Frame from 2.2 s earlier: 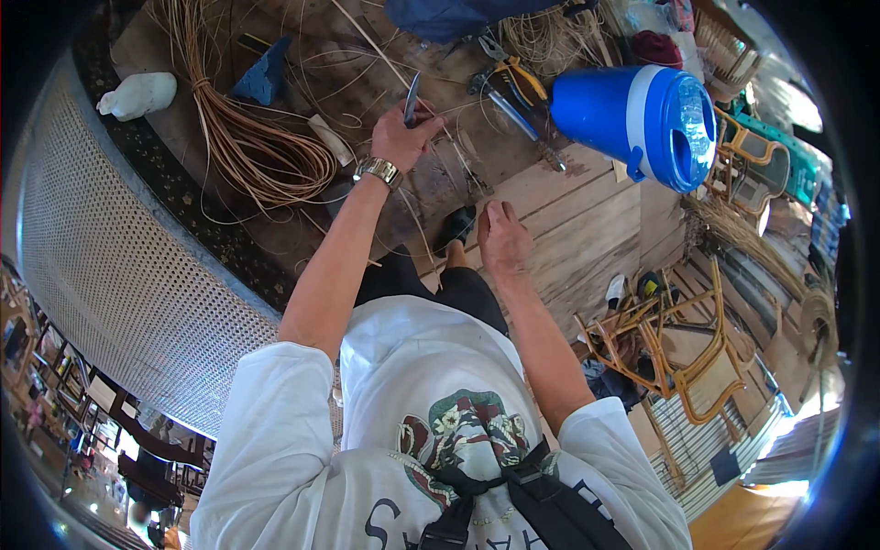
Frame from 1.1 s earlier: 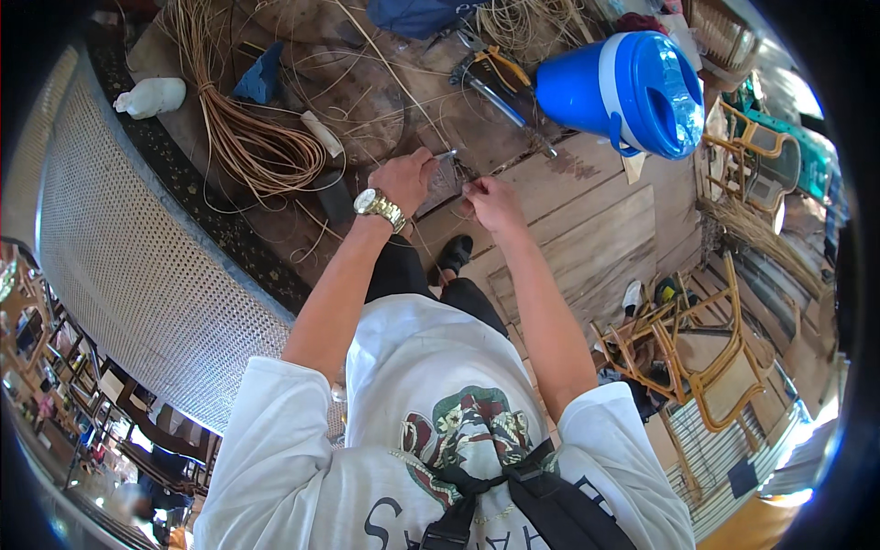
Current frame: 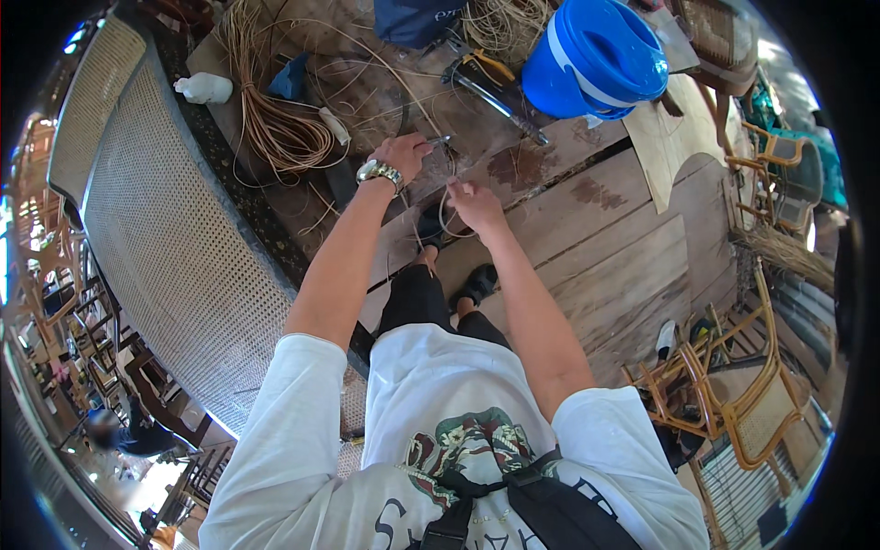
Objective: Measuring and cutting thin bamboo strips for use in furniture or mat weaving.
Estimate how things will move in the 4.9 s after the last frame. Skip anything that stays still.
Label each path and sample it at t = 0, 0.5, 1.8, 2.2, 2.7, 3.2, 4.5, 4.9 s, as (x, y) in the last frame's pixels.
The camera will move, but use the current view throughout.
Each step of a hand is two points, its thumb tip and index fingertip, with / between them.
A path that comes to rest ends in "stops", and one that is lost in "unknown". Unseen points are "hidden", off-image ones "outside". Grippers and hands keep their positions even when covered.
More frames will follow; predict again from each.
thin bamboo strip: (448, 186) (462, 177) (458, 158) (477, 197) (466, 169) (469, 194) (474, 192) (528, 217)
small dark-handled knife: (433, 143) (433, 144) (434, 142) (435, 140) (438, 139) (433, 139) (437, 141) (409, 146)
left hand: (426, 145)/(423, 144) (429, 147)/(425, 145) (428, 144)/(423, 146) (429, 143)/(424, 143) (431, 142)/(424, 145) (428, 143)/(421, 146) (431, 142)/(424, 145) (423, 147)/(404, 172)
right hand: (450, 177)/(452, 185) (461, 199)/(483, 189) (463, 166)/(459, 186) (513, 265)/(520, 271) (469, 171)/(468, 191) (512, 260)/(530, 242) (495, 222)/(492, 237) (598, 425)/(600, 423)

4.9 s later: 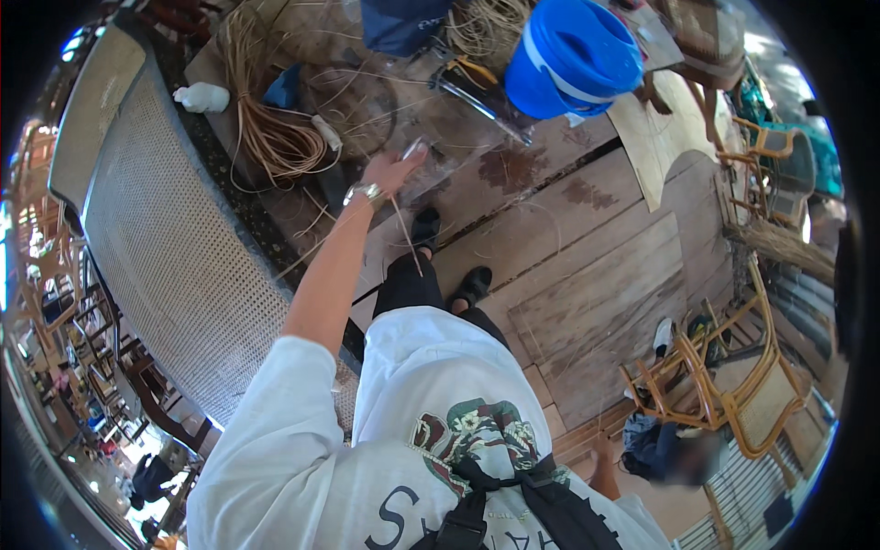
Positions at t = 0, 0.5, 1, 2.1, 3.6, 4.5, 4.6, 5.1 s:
thin bamboo strip: (524, 221) (583, 254) (562, 245) (464, 294) (390, 263) (364, 361) (362, 340) (463, 400)
small dark-handled knife: (411, 151) (501, 300) (466, 142) (406, 291) (243, 349) (410, 387) (415, 384) hidden
left hand: (424, 153)/(406, 177) (507, 322)/(504, 282) (458, 147)/(455, 138) (415, 306)/(412, 304) (260, 336)/(245, 345) (409, 379)/(420, 376) (428, 379)/(441, 379) (556, 440)/(553, 444)
right hand: (595, 432)/(597, 430) (581, 315)/(575, 318) (563, 306)/(562, 304) (584, 217)/(587, 196) (463, 290)/(463, 289) (406, 379)/(410, 379) (398, 371)/(408, 377) (372, 153)/(377, 156)

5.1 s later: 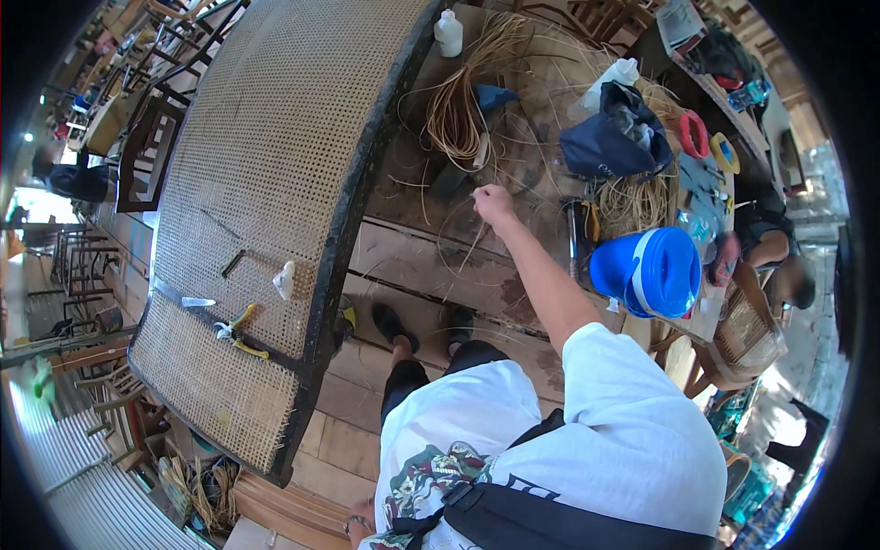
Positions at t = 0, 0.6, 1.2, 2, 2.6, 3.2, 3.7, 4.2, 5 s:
thin bamboo strip: (357, 403) (363, 476) (358, 370) (328, 380) (355, 377) (355, 400) (334, 423) (320, 437) (343, 432)
small dark-handled knife: hidden hidden (339, 414) (313, 427) (331, 442) (328, 468) (325, 499) (312, 498) (337, 461)
broad knife with white handle: (481, 146) (493, 155) (452, 356) (326, 396) (371, 367) (364, 373) (326, 390) (302, 423) (350, 473)
left hand: (374, 504)/(367, 505) (380, 487)/(381, 493) (352, 418)/(355, 417) (327, 431)/(332, 432) (347, 445)/(353, 444) (345, 476)/(352, 467) (335, 496)/(340, 489) (326, 499)/(334, 499) (349, 464)/(354, 460)
right hand: (475, 187)/(474, 193) (486, 162)/(490, 159) (488, 295)/(472, 289) (329, 337)/(338, 333) (362, 295)/(375, 293) (359, 303)/(369, 301) (326, 326)/(333, 324) (305, 342)/(316, 340) (342, 405)/(352, 405)

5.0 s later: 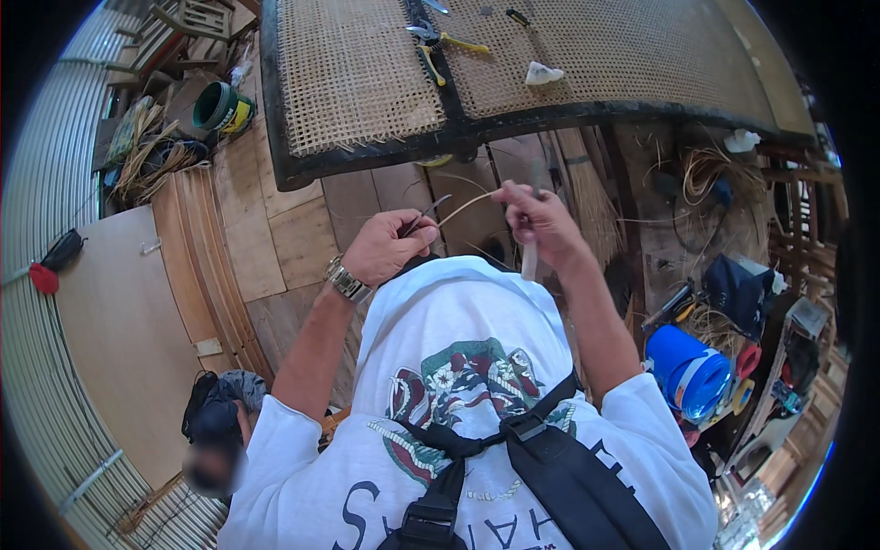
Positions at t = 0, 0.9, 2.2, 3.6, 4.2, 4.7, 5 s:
thin bamboo strip: (470, 202) (426, 200) (463, 191) (442, 185) (489, 202) (494, 203) (478, 221)
small dark-handled knife: (421, 217) (366, 244) (368, 232) hidden (418, 222) (430, 222) (394, 247)
broad knife with white handle: (531, 231) (606, 179) (497, 217) (603, 236) (514, 240) (498, 248) (548, 245)
left hand: (433, 232)/(433, 236) (384, 252)/(386, 255) (388, 240)/(390, 247) (344, 251)/(344, 256) (435, 231)/(433, 239) (434, 232)/(427, 238) (398, 250)/(389, 256)
right hand: (513, 184)/(504, 196) (594, 183)/(606, 188) (495, 189)/(482, 179) (598, 207)/(585, 201) (512, 211)/(494, 200) (493, 221)/(482, 209) (548, 219)/(540, 209)

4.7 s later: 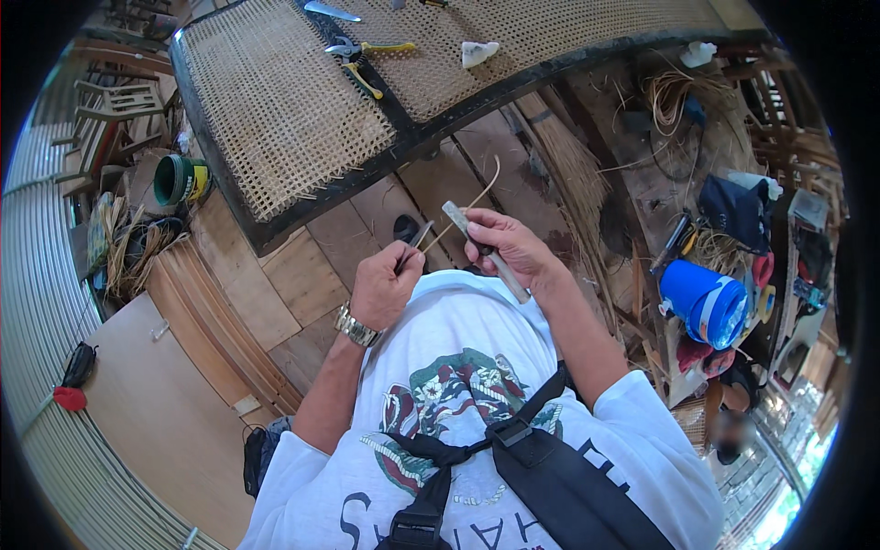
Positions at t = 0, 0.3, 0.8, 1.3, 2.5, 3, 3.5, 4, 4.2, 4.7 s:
thin bamboo strip: (467, 208) (458, 232) (437, 228) (458, 212) (471, 201) (470, 210) (486, 211) (477, 210) (479, 218) (501, 225)
small dark-handled knife: (411, 247) (384, 284) (398, 251) (383, 271) (410, 226) (417, 243) (381, 260) (421, 240) (421, 242) (372, 287)
broad knife with white handle: (485, 250) (534, 230) (479, 264) (490, 254) (464, 258) (471, 262) (525, 231) (479, 263) (485, 264) (535, 253)
left hand: (418, 257)/(413, 264) (389, 286)/(382, 294) (411, 259)/(414, 261) (396, 275)/(400, 276) (422, 240)/(421, 244) (431, 240)/(428, 243) (401, 262)/(401, 269) (435, 241)/(430, 243) (430, 250)/(425, 252) (381, 290)/(371, 293)
right hand: (472, 226)/(458, 215) (527, 204)/(516, 195) (467, 243)/(443, 244) (480, 229)/(454, 218) (451, 235)/(436, 228) (459, 239)/(446, 233) (521, 205)/(507, 198) (467, 245)/(452, 235) (473, 248)/(460, 236) (527, 227)/(518, 218)

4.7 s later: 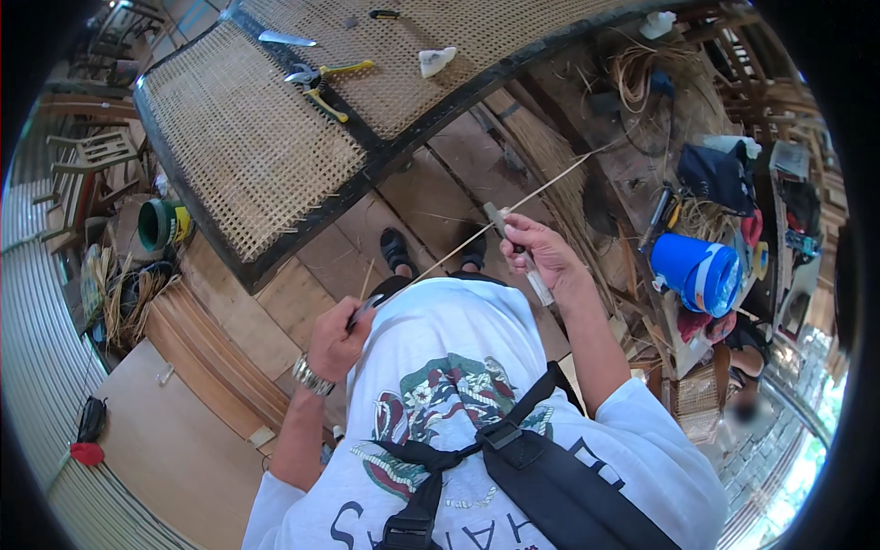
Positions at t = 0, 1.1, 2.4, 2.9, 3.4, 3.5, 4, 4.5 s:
thin bamboo strip: (481, 231) (453, 211) (463, 212) (451, 203) (481, 192) (447, 218) (465, 206) (477, 220)
small dark-handled knife: (363, 311) (373, 285) (400, 250) (410, 239) (405, 241) (377, 264) (406, 241) (403, 266)
broad knife with white handle: (518, 253) (487, 241) (521, 239) (463, 262) (476, 253) (524, 232) (467, 257) (469, 265)
left hand: (372, 313)/(364, 316) (385, 286)/(384, 289) (420, 244)/(417, 248) (426, 238)/(427, 242) (413, 249)/(412, 253) (390, 261)/(389, 265) (424, 244)/(425, 249) (412, 268)/(402, 275)
right hand: (507, 228)/(497, 220) (475, 217)/(458, 205) (513, 209)/(504, 199) (448, 241)/(433, 234) (471, 224)/(463, 216) (515, 205)/(510, 196) (452, 234)/(442, 234) (462, 243)/(452, 238)

